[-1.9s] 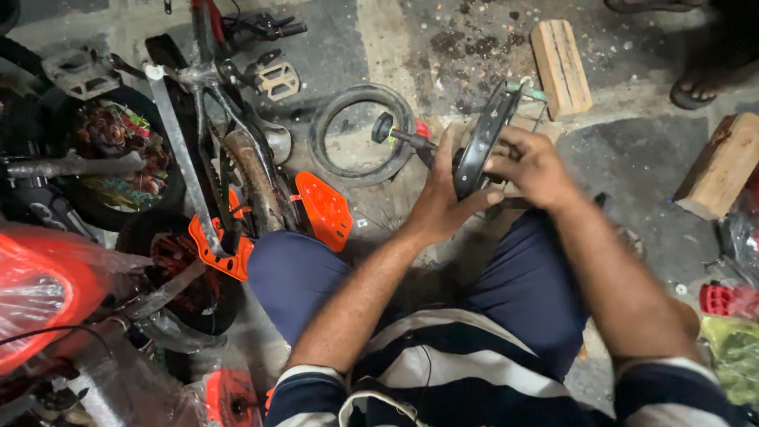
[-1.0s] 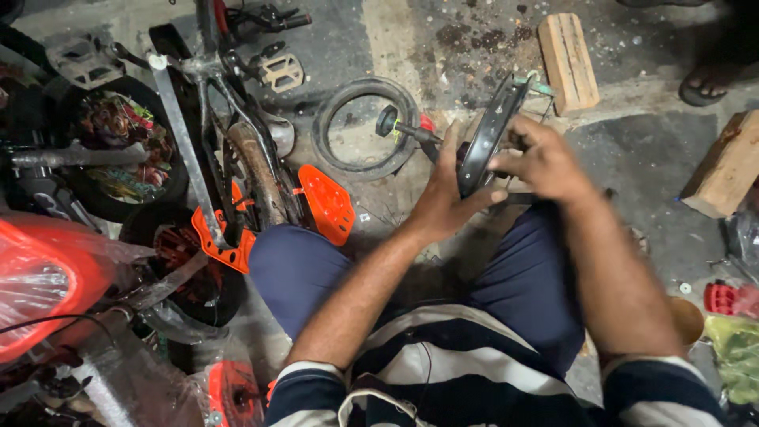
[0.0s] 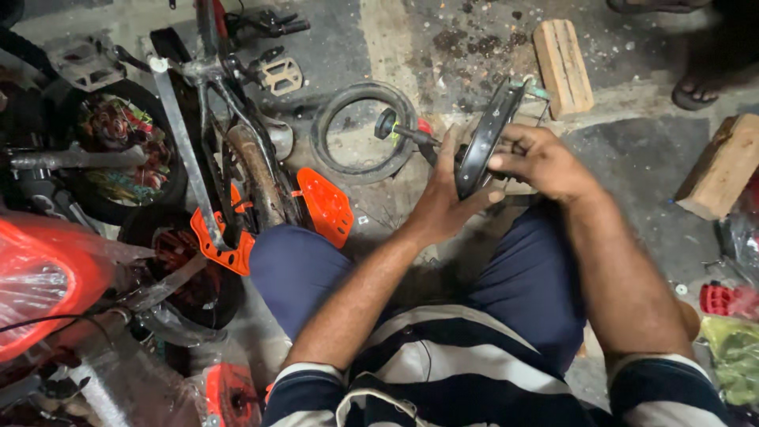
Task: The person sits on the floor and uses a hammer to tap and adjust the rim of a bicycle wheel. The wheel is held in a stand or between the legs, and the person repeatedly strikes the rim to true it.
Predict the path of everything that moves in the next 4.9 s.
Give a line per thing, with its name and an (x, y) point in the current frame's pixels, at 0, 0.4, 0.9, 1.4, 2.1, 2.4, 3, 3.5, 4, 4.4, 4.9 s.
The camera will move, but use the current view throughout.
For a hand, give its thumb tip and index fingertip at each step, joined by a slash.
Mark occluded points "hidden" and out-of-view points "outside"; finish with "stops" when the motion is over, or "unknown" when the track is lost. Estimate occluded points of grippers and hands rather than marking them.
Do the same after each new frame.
left hand: (500, 198)/(450, 126) (498, 198)/(448, 124) (492, 197)/(454, 128) (499, 202)/(465, 128) (495, 212)/(465, 141) (494, 210)/(472, 130) (498, 215)/(467, 135) stops
right hand: (495, 162)/(483, 137) (490, 160)/(499, 143) (507, 182)/(514, 172) (497, 142)/(487, 136) (503, 167)/(504, 150) (493, 170)/(478, 140) (482, 158)/(479, 147) (492, 159)/(502, 150) (492, 169)/(480, 148) (493, 173)/(499, 156) (490, 162)/(501, 148)

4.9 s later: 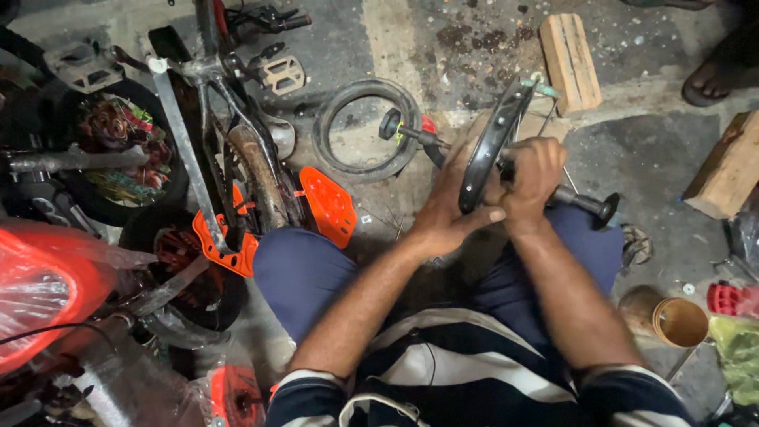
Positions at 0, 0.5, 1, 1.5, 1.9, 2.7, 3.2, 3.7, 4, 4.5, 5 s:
left hand: (501, 218)/(473, 141) (501, 217)/(473, 140) (503, 217)/(475, 138) (502, 214)/(474, 140) (500, 214)/(469, 139) (506, 214)/(473, 135) (496, 211)/(479, 130) (489, 214)/(476, 135) (481, 216)/(470, 138) (478, 205)/(470, 143) (481, 203)/(468, 140)
right hand: (494, 164)/(506, 150) (494, 170)/(487, 146) (504, 167)/(499, 150) (492, 171)/(502, 153) (487, 164)/(493, 141) (493, 175)/(512, 174) (488, 172)/(510, 163) (495, 160)/(504, 149) (490, 180)/(492, 157) (511, 158)/(510, 136) (520, 163)/(519, 141)

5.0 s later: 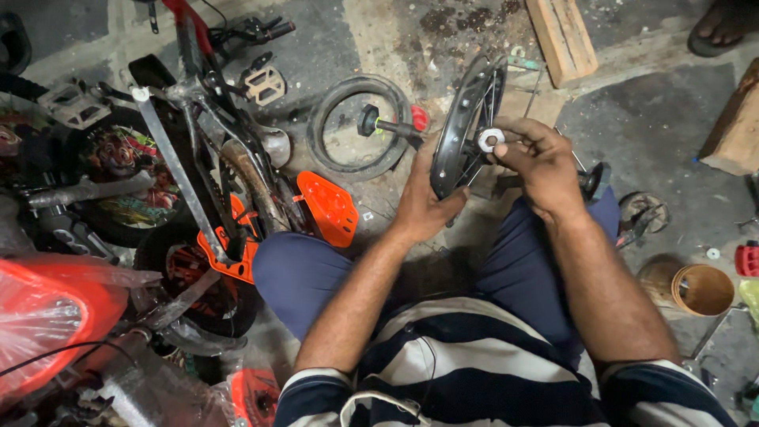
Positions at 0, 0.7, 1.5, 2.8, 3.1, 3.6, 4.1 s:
left hand: (463, 193)/(441, 132) (460, 192)/(434, 130) (466, 193)/(426, 122) (469, 203)/(429, 128) stops
right hand: (498, 148)/(495, 126) (486, 156)/(487, 138) (473, 134)/(463, 128) (474, 155)/(482, 141) (481, 151)/(472, 139) (470, 161)/(477, 142) (471, 163)/(472, 137)

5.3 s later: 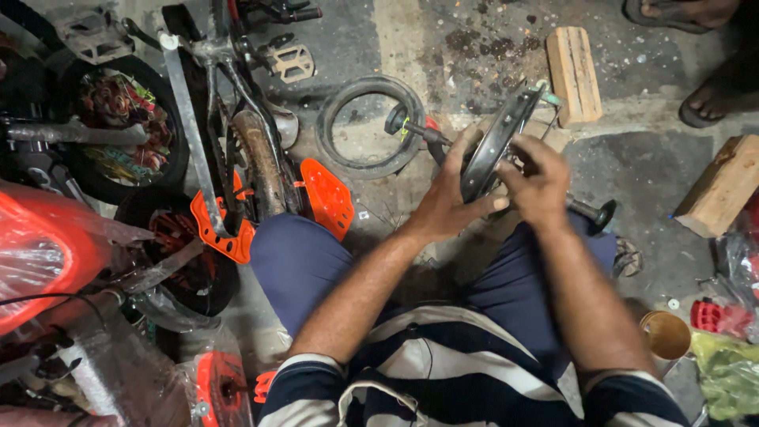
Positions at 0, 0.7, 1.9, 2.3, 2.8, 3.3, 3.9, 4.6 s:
small black spoked bicycle wheel rim: (498, 142) (497, 144) (499, 143) (501, 145) (499, 142) (497, 146) (502, 154) (503, 161)
left hand: (502, 204)/(466, 128) (501, 203)/(462, 126) (506, 201)/(464, 121) (505, 206)/(465, 127) (504, 201)/(461, 124) (501, 203)/(463, 126) (480, 212)/(486, 129) (479, 223)/(477, 137)
right hand: (500, 168)/(513, 140) (504, 171)/(502, 146) (495, 164)/(487, 138) (501, 163)/(514, 161) (486, 164)/(478, 136) (498, 174)/(510, 159) (506, 163)/(493, 144) (509, 180)/(515, 170)

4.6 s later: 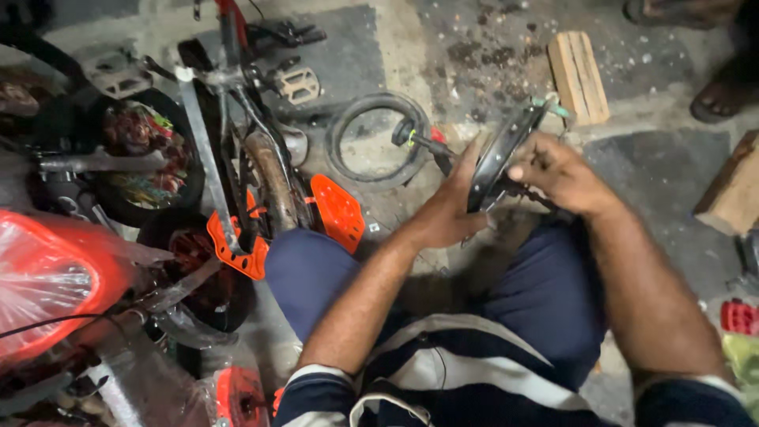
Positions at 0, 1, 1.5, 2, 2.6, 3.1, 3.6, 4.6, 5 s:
left hand: (484, 220)/(476, 137) (479, 210)/(471, 126) (479, 213)/(472, 132) (478, 211)/(460, 130) (481, 212)/(475, 132) (481, 214)/(476, 135) (484, 214)/(477, 136) (483, 215)/(474, 138) (480, 217)/(471, 143)
right hand: (511, 177)/(517, 167) (501, 176)/(510, 158) (499, 161)/(512, 149) (492, 168)/(485, 149) (502, 173)/(514, 155) (499, 162)/(514, 142) (500, 164)/(499, 153) (503, 174)/(496, 156) (492, 174)/(501, 169)

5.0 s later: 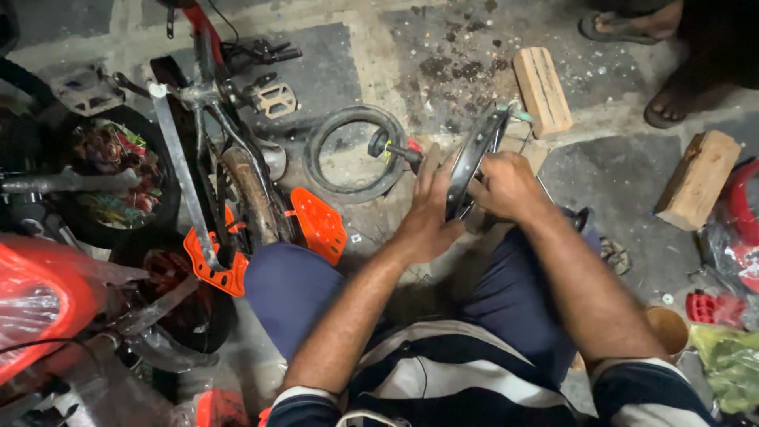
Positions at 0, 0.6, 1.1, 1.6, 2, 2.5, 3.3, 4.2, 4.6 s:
left hand: (460, 226)/(449, 155) (459, 221)/(448, 146) (464, 219)/(451, 147) (461, 223)/(452, 147) (465, 220)/(449, 146) (463, 223)/(449, 148) (463, 227)/(451, 155) (482, 203)/(459, 133) (463, 227)/(445, 170)
right hand: (470, 183)/(478, 178) (471, 166)/(479, 148) (481, 169)/(477, 153) (471, 186)/(474, 147) (479, 170)/(475, 148) (475, 177)/(485, 161) (477, 186)/(478, 171) (491, 192)/(495, 176) (487, 170)/(489, 159)

